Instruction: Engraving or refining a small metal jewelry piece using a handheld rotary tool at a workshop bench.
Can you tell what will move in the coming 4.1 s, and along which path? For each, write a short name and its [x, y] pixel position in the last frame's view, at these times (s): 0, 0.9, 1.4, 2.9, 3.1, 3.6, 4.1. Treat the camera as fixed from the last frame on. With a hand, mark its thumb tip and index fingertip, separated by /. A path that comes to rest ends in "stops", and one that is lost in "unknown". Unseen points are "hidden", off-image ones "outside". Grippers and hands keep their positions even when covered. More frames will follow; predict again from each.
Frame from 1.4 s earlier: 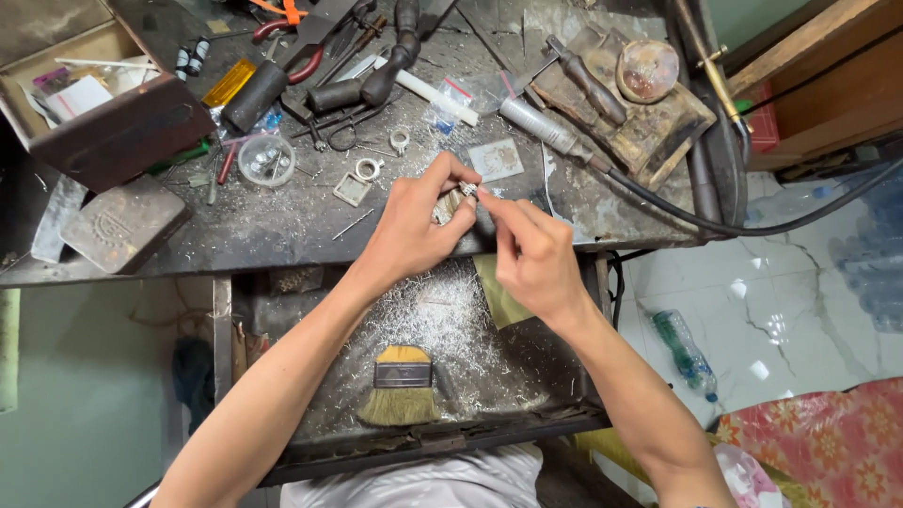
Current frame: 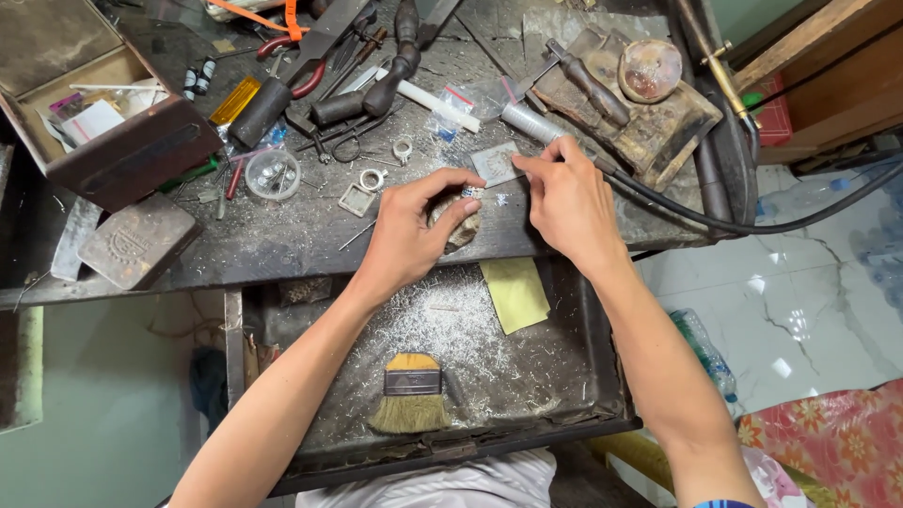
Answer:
right hand: [540, 179]/[517, 167] [550, 221]/[529, 211] [553, 218]/[531, 205] [514, 221]/[484, 207] [515, 221]/[485, 208] [510, 222]/[483, 215] [506, 222]/[480, 219]

